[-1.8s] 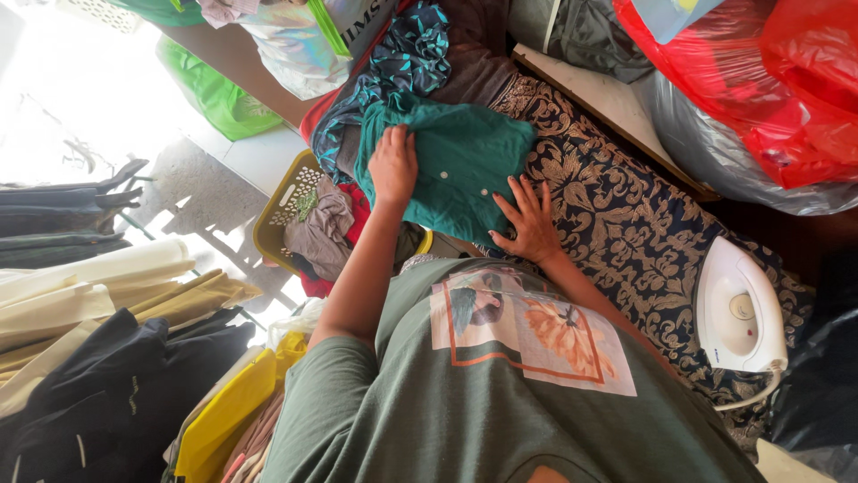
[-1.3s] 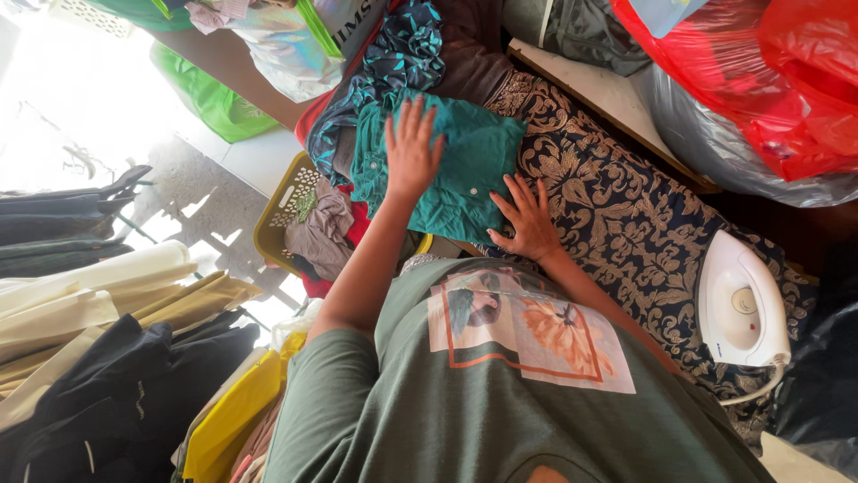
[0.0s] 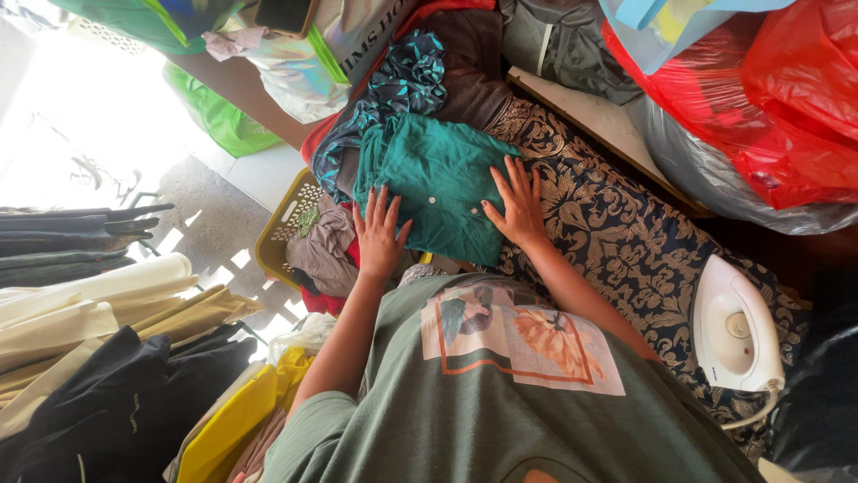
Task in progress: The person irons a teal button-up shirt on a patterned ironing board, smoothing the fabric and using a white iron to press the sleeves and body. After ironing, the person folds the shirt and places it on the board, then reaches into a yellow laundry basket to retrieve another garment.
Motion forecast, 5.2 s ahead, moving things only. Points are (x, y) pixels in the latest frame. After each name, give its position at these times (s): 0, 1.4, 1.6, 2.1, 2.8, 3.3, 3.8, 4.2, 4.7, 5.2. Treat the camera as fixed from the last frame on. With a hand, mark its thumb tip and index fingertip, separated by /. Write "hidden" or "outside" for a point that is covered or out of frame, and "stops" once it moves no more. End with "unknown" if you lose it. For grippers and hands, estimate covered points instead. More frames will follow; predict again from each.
teal button-up shirt: (437, 186) (421, 181) (421, 183) (420, 178) (503, 169) (491, 196) (502, 214) (512, 213) (503, 214) (500, 214)
left hand: (408, 220)/(397, 194) (394, 239)/(387, 213) (395, 244)/(390, 217) (396, 242)/(390, 214) (399, 235)/(403, 218) (398, 234)/(405, 227) (436, 233)/(425, 216) (462, 207)/(452, 200) (437, 216)/(428, 212) (435, 244)/(417, 230)
right hand: (483, 202)/(494, 167) (484, 208)/(499, 183) (482, 199)/(497, 184) (462, 187)/(475, 177) (530, 161)/(532, 114) (459, 271)/(442, 238) (518, 280)/(528, 263) (541, 238)/(549, 235) (541, 237)/(558, 220) (527, 276)/(544, 269)

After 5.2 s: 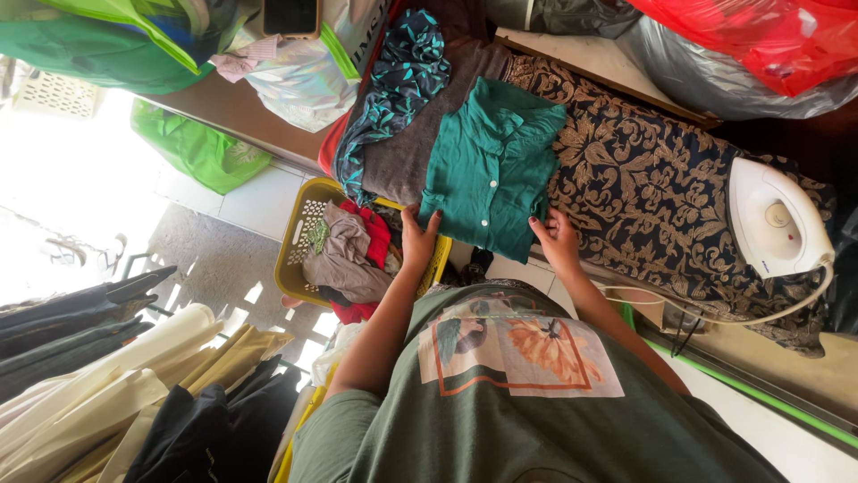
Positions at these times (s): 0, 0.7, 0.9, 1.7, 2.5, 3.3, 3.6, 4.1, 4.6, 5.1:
teal button-up shirt: (492, 166) (481, 167) (457, 184) (396, 76) (429, 53) (407, 48) stops
left hand: (438, 213)/(417, 205) (422, 221)/(427, 215) (379, 215)/(392, 202) (307, 124)/(302, 125) (383, 196)/(369, 195) (417, 239)/(413, 239) (407, 280)/(407, 279) (434, 306)/(395, 304) (436, 320)/(410, 320) (424, 332)/(419, 332)
right hand: (533, 219)/(547, 208) (502, 218)/(504, 204) (494, 210)/(490, 199) (423, 127)/(423, 117) (385, 95)/(376, 61) (400, 164)/(377, 131) (391, 200)/(363, 171) (428, 309)/(392, 319) (432, 306)/(401, 307) (407, 259)/(399, 247)

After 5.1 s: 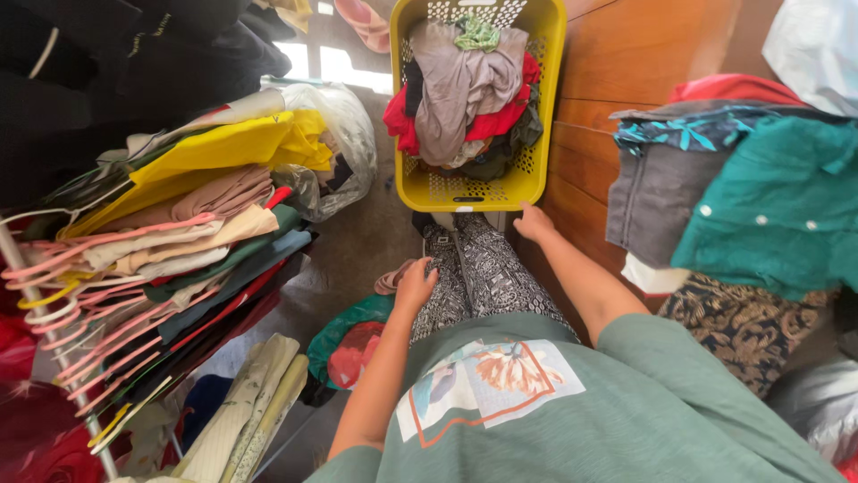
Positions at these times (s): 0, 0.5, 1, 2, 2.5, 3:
light mauve-grey garment: (460, 87) (459, 84) (461, 102) (471, 264) (533, 214) (528, 243)
left hand: (436, 271)/(429, 258) (443, 282)/(439, 273) (444, 278)/(440, 268) (446, 257)/(449, 239) (518, 253)/(525, 242) (533, 292)/(521, 249)
right hand: (510, 219)/(518, 197) (444, 125)/(448, 108) (467, 151)/(464, 155) (523, 282)/(517, 279) (573, 254)/(581, 224) (548, 260)/(539, 254)

